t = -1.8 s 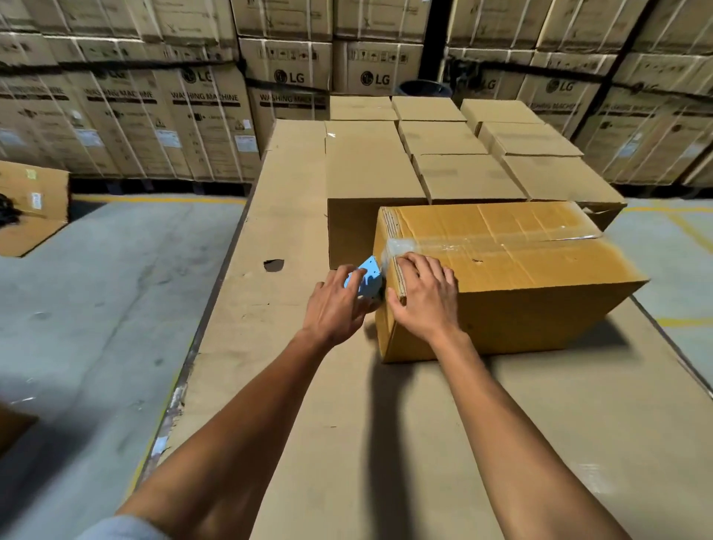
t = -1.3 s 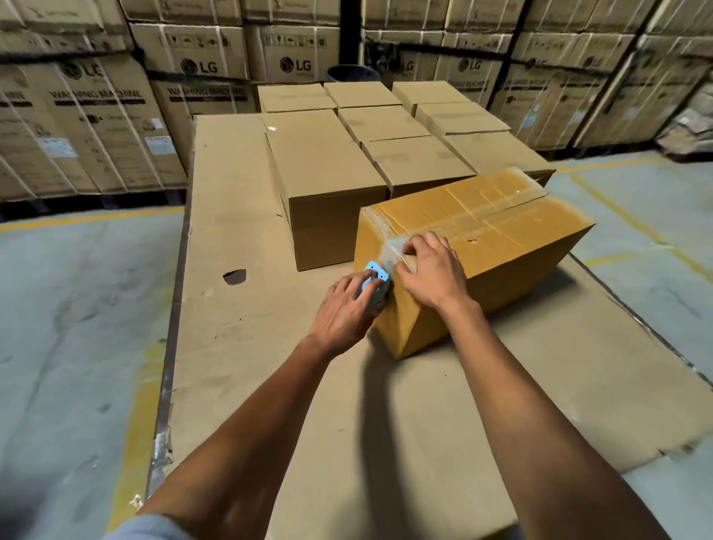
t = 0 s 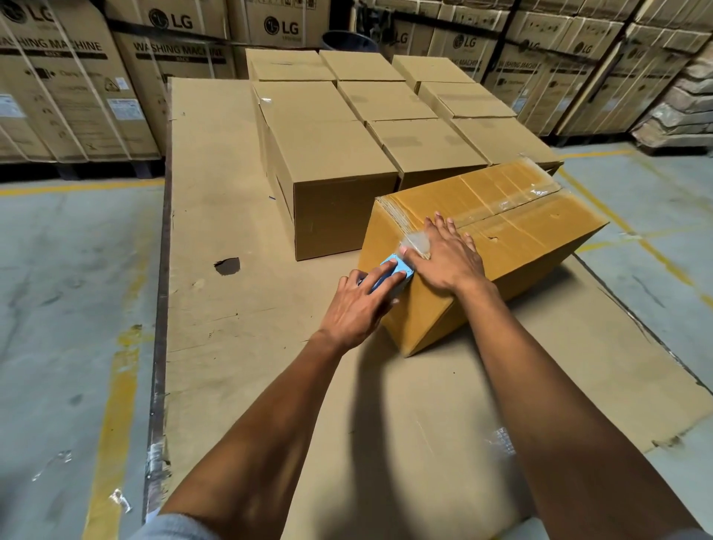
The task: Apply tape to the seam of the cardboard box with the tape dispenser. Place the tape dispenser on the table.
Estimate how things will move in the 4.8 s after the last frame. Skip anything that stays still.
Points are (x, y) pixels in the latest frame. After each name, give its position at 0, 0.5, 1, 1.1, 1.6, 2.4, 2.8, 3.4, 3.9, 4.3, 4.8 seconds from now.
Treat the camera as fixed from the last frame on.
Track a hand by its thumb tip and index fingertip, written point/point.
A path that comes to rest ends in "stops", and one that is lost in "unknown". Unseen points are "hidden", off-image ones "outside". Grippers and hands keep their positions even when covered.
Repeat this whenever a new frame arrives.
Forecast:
blue tape dispenser with tape roll: (389, 275) (381, 276) (380, 276) (380, 277) (375, 308) (373, 287) (377, 292) (351, 320) (331, 349) (324, 337) (334, 341)
left hand: (395, 298)/(399, 270) (388, 298)/(397, 264) (384, 295)/(395, 261) (386, 296)/(396, 262) (377, 327)/(385, 292) (369, 310)/(382, 274) (372, 311)/(380, 277) (335, 301)/(340, 300) (313, 313)/(324, 330) (292, 308)/(301, 327) (324, 281)/(322, 281)
right hand: (403, 245)/(431, 214) (401, 259)/(429, 214) (401, 259)/(426, 215) (400, 260)/(426, 215) (400, 267)/(425, 216) (399, 245)/(427, 216) (393, 258)/(428, 216) (367, 302)/(364, 261) (337, 327)/(344, 323) (347, 320)/(343, 330) (361, 277)/(356, 275)

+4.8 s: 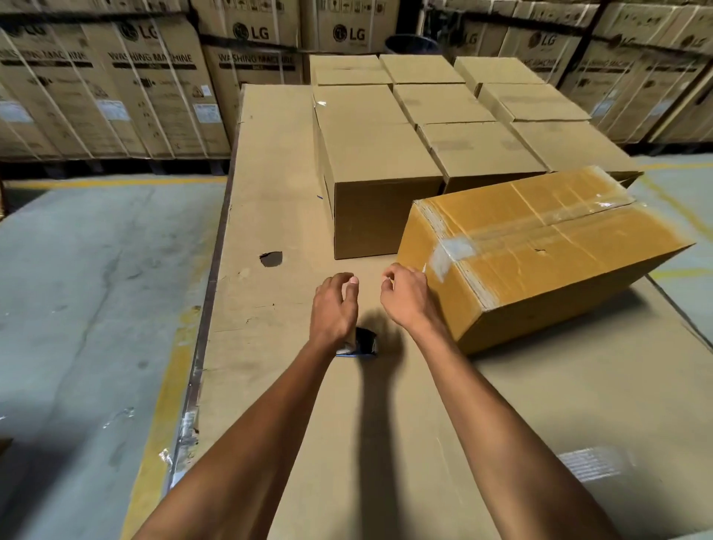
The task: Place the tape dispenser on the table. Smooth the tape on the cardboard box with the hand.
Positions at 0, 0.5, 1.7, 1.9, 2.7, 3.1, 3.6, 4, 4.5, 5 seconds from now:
left hand: (352, 280)/(352, 280) (439, 248)/(408, 254) (448, 257)/(424, 260) (440, 259)/(423, 257) (443, 239)/(421, 240) (426, 257)/(421, 242) (432, 249)/(425, 240) (439, 244)/(424, 241) (449, 244)/(421, 244) (442, 252)/(420, 248)
right hand: (390, 279)/(386, 277) (452, 237)/(479, 219) (467, 245)/(484, 223) (466, 241)/(488, 224) (450, 234)/(483, 217) (468, 238)/(476, 217) (463, 237)/(474, 215) (457, 235)/(476, 216) (454, 244)/(480, 221) (462, 239)/(484, 220)

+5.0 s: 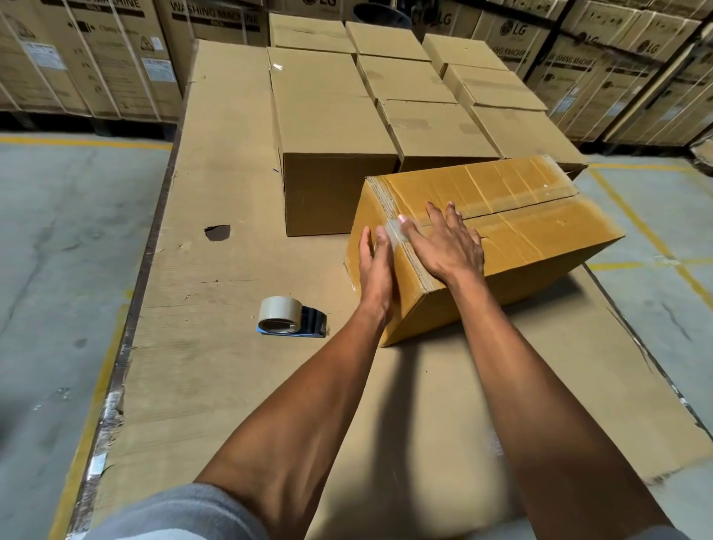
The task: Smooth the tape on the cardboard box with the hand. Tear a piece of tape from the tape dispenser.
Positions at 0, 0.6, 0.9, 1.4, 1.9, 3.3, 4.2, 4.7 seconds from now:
left hand: (387, 231)/(369, 227) (382, 241)/(370, 230) (379, 246)/(371, 231) (382, 227)/(375, 233) (381, 226)/(375, 231) (355, 242)/(355, 224) (296, 324)/(297, 290) (298, 323)/(298, 295)
right hand: (407, 219)/(432, 201) (402, 220)/(440, 202) (418, 224)/(429, 198) (399, 213)/(444, 197) (405, 215)/(434, 196) (422, 213)/(414, 200) (321, 315)/(332, 312) (316, 324)/(320, 324)

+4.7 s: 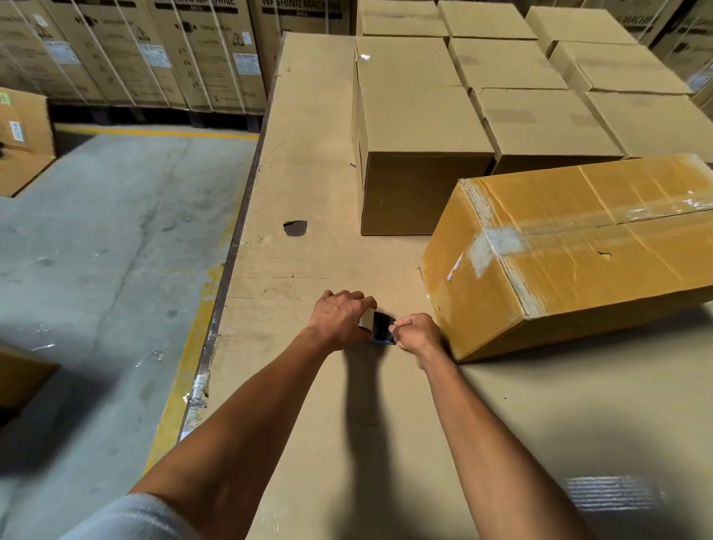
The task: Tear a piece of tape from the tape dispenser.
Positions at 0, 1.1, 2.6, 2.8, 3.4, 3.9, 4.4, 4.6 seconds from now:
blue tape dispenser with tape roll: (373, 325) (381, 306) (381, 289) (381, 292) (381, 293) (377, 287) (373, 286) (371, 281)
left hand: (370, 329)/(371, 300) (382, 318)/(376, 277) (391, 311)/(373, 264) (389, 315)/(373, 270) (389, 312)/(377, 259) (386, 309)/(370, 260) (380, 311)/(363, 267) (380, 307)/(360, 259)
right hand: (387, 331)/(391, 332) (405, 298)/(404, 303) (412, 286)/(412, 281) (410, 287)/(413, 281) (428, 278)/(422, 279) (424, 274)/(419, 275) (424, 270)/(417, 270) (429, 266)/(420, 266)

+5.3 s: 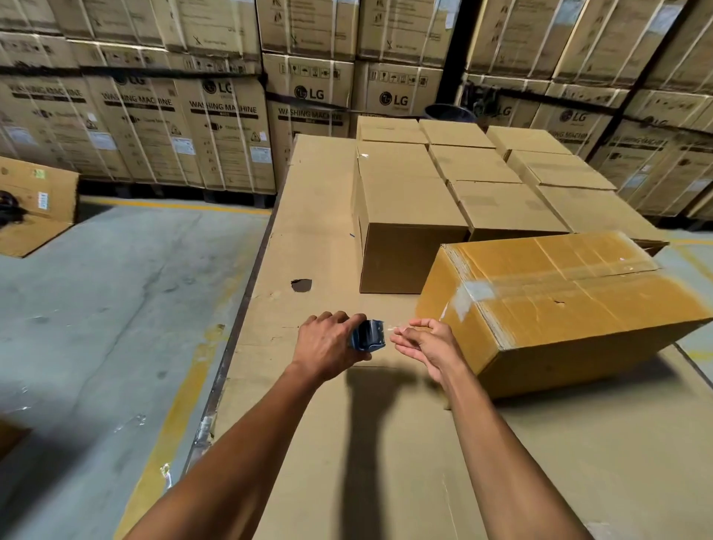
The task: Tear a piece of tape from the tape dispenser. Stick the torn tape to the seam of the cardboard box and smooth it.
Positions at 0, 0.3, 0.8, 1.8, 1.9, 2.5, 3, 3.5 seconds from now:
orange-brown cardboard box: (557, 313) (557, 313) (557, 313) (557, 313) (543, 319) (528, 311) (499, 296) (496, 291)
blue tape dispenser with tape roll: (363, 335) (360, 346) (359, 354) (337, 351) stops
piece of clear tape: (391, 331) (387, 339) (384, 334) (461, 320) (490, 309) (572, 301) stops
left hand: (372, 354)/(361, 318) (363, 358)/(355, 329) (357, 363)/(354, 341) (429, 320)/(417, 302) (454, 318)/(442, 298) (540, 354)/(540, 321) (486, 316)/(494, 287) (475, 319)/(490, 278)
right hand: (400, 331)/(408, 326) (399, 336)/(402, 334) (391, 355)/(395, 346) (463, 297)/(449, 280) (494, 304)/(480, 279) (594, 350)/(602, 307) (567, 325)/(558, 283) (568, 324)/(566, 285)

